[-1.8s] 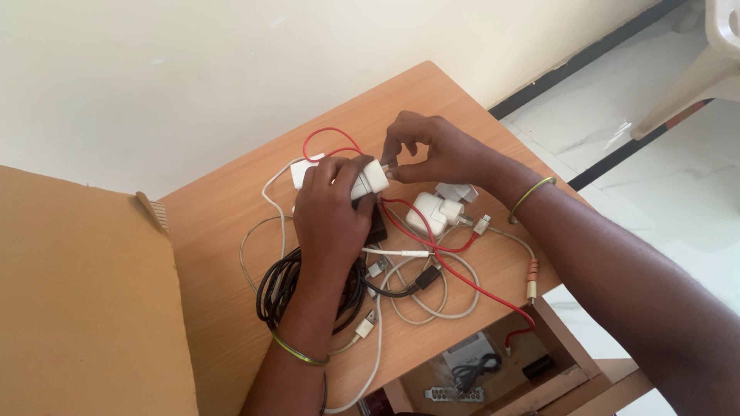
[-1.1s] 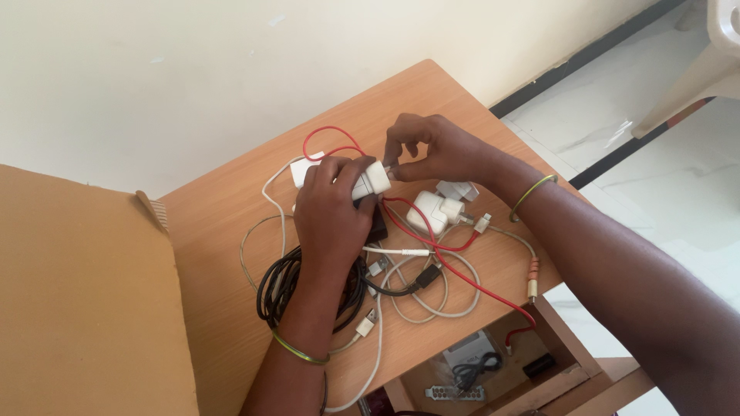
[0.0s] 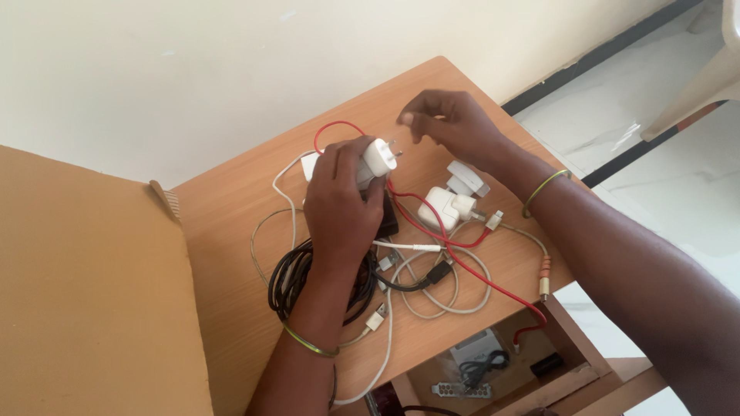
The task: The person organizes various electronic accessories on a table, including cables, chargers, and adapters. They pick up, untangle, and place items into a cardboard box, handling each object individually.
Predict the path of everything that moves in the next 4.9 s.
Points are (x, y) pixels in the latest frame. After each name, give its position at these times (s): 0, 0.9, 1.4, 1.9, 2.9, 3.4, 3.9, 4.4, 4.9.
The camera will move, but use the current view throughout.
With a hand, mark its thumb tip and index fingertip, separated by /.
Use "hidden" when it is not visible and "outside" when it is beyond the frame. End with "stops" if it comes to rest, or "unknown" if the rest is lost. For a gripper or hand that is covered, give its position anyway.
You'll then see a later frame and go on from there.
white square charger with plug head: (375, 161) (378, 149) (379, 151) (387, 152) (386, 148) (389, 148) (393, 144) (404, 138) (418, 137)
left hand: (384, 175)/(370, 141) (387, 162)/(362, 128) (385, 163)/(368, 134) (389, 168)/(369, 143) (387, 166)/(369, 142) (388, 164)/(369, 140) (391, 159)/(372, 143) (388, 154)/(372, 145) (413, 181)/(387, 126)
right hand: (408, 120)/(404, 126) (400, 158)/(393, 151) (397, 169)/(397, 158) (402, 161)/(394, 143) (402, 164)/(395, 146) (402, 163)/(399, 146) (407, 157)/(395, 143) (411, 120)/(402, 139) (418, 106)/(409, 131)

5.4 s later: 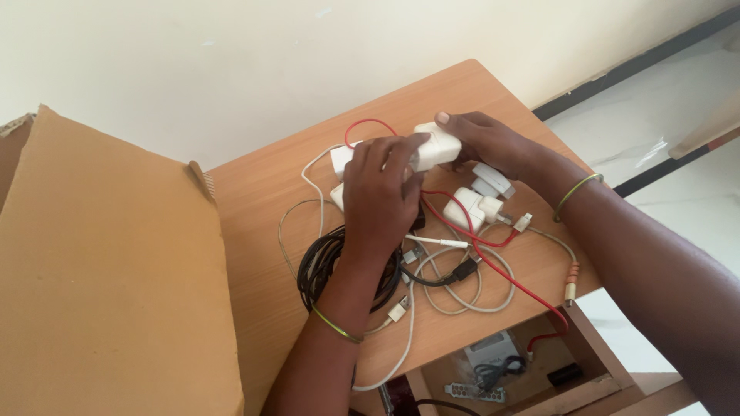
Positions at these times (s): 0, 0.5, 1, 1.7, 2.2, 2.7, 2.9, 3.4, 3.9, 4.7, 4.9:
white square charger with plug head: (434, 147) (414, 150) (413, 151) (414, 152) (411, 157) (403, 155) (403, 151) (404, 155) (399, 155) (364, 154) (362, 154)
left hand: (421, 178)/(424, 139) (423, 170)/(396, 139) (409, 169)/(402, 139) (413, 178)/(395, 129) (416, 182)/(399, 138) (422, 175)/(395, 132) (421, 170)/(388, 130) (413, 172)/(392, 139) (415, 162)/(387, 139) (373, 162)/(362, 140) (367, 160)/(358, 136)
right hand: (440, 116)/(434, 149) (429, 154)/(416, 142) (430, 155)/(411, 138) (433, 168)/(411, 131) (427, 172)/(410, 134) (420, 178)/(409, 136) (419, 173)/(408, 128) (422, 170)/(415, 147) (423, 155)/(408, 140) (441, 128)/(456, 146) (440, 131)/(456, 147)

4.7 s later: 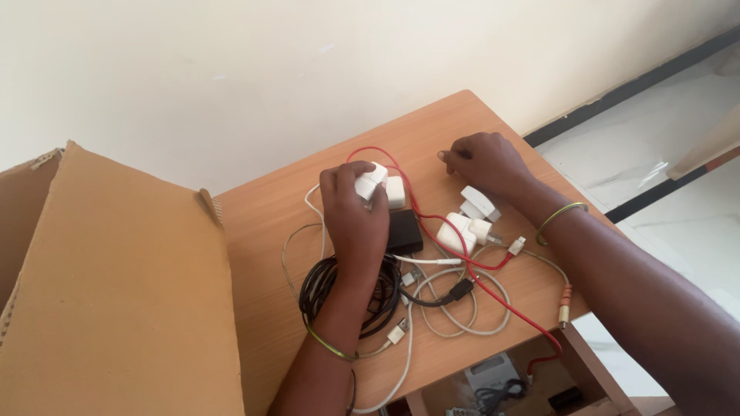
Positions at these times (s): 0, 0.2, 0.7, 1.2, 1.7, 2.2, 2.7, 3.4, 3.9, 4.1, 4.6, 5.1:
white square charger with plug head: (370, 180) (368, 180) (378, 177) (351, 154) (276, 226) outside hidden hidden hidden hidden hidden hidden
small white two-pin plug adapter: (479, 203) (479, 203) (479, 203) (479, 203) (479, 203) (479, 203) (479, 203) (479, 203) (479, 203) (470, 213) (463, 184) (345, 178)
left hand: (378, 188)/(368, 168) (372, 186)/(365, 165) (382, 196)/(373, 168) (365, 173)/(343, 147) (283, 254)/(237, 214) outside (124, 283)/(119, 258) (147, 164)/(136, 132) (487, 248)/(476, 201) (481, 239)/(471, 202) (477, 210)/(456, 176) (354, 178)/(346, 167)
right hand: (442, 156)/(457, 173) (441, 159)/(457, 174) (443, 159)/(457, 173) (446, 145)/(454, 166) (449, 153)/(448, 165) (442, 159)/(450, 172) (447, 166)/(450, 176) (440, 158)/(445, 173) (447, 137)/(451, 163) (443, 138)/(451, 164) (447, 144)/(451, 159) (437, 153)/(449, 173)

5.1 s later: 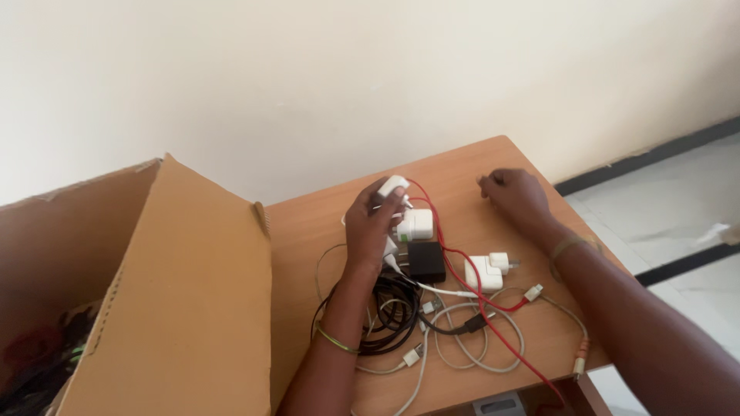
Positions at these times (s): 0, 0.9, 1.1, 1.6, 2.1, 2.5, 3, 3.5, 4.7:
small white two-pin plug adapter: (392, 191) (408, 192) (407, 193) (401, 187) (403, 187) (406, 190) (410, 192) (408, 189) (393, 188)
left hand: (400, 192)/(393, 181) (423, 210)/(400, 174) (418, 209)/(396, 174) (402, 192)/(393, 183) (420, 199)/(396, 167) (422, 209)/(398, 167) (423, 213)/(403, 169) (424, 209)/(399, 169) (402, 189)/(388, 181)
right hand: (480, 177)/(489, 197) (449, 165)/(457, 189) (431, 178)/(426, 194) (423, 197)/(423, 192) (421, 180)/(428, 200) (429, 173)/(426, 189) (426, 177)/(428, 187) (429, 183)/(425, 174) (426, 197)/(409, 171)

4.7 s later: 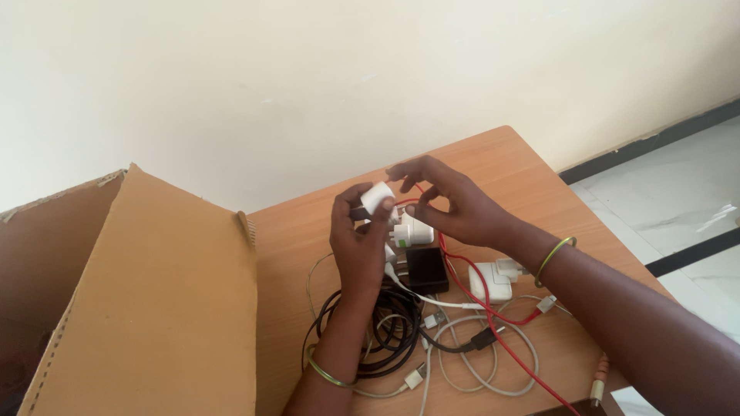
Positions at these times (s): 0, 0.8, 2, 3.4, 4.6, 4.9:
small white two-pin plug adapter: (377, 199) (384, 224) (414, 183) (392, 194) (388, 199) (397, 204)
left hand: (387, 200)/(372, 191) (357, 196)/(396, 222) (412, 213)/(382, 183) (395, 205)/(380, 188) (398, 203)/(387, 190) (408, 209)/(394, 201)
right hand: (413, 208)/(394, 180) (399, 235)/(378, 194) (422, 161)/(417, 178) (407, 204)/(398, 179) (402, 211)/(401, 188) (406, 206)/(407, 194)

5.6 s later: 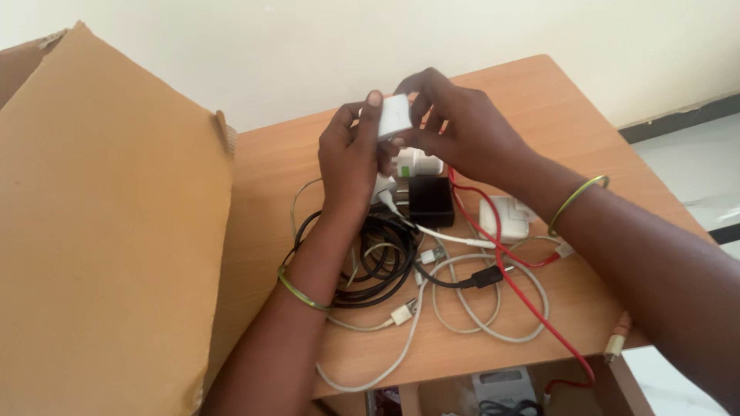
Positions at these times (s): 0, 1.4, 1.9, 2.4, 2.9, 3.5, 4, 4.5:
small white two-pin plug adapter: (393, 117) (382, 103) (382, 101) (387, 105) (388, 76) (394, 84) (388, 90) (385, 92)
left hand: (376, 98)/(385, 116) (344, 91)/(384, 82) (345, 89)/(388, 81) (366, 92)/(383, 85) (392, 110)/(395, 114) (391, 113)/(395, 115) (392, 118)/(393, 120) (397, 105)/(379, 75)
right hand: (400, 139)/(406, 96) (398, 120)/(376, 154) (394, 119)/(394, 153) (404, 127)/(398, 140) (412, 100)/(401, 110) (407, 110)/(404, 123) (411, 119)/(415, 118) (416, 105)/(424, 117)

